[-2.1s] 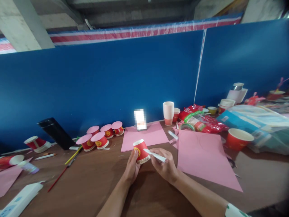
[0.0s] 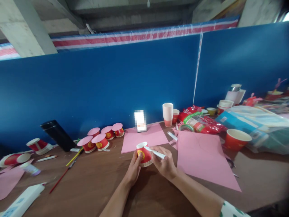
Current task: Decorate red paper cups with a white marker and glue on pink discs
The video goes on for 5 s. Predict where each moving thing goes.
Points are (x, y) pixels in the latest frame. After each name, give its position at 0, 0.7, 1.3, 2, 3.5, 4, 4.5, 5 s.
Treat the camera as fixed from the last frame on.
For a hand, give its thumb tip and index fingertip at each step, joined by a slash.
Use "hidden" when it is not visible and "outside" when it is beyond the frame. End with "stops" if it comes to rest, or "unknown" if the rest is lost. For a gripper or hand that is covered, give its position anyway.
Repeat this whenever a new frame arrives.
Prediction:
left hand: (141, 154)/(143, 146) (141, 153)/(142, 145) (141, 153)/(143, 145) (136, 150)/(142, 146) stops

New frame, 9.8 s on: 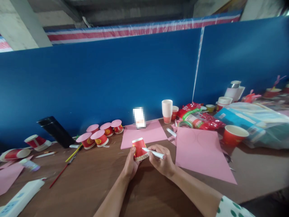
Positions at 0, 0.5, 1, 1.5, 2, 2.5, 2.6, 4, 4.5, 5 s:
white marker: (154, 153) (154, 153) (156, 152) (156, 150) (156, 149) (156, 150) (156, 149) (158, 144) stops
right hand: (151, 152)/(149, 152) (151, 152)/(149, 152) (153, 150)/(151, 151) (154, 149)/(151, 148) (154, 149)/(151, 147) (154, 149)/(151, 148) (154, 149)/(152, 148) (157, 143)/(154, 138) (155, 144)/(152, 136) (154, 143)/(150, 138)

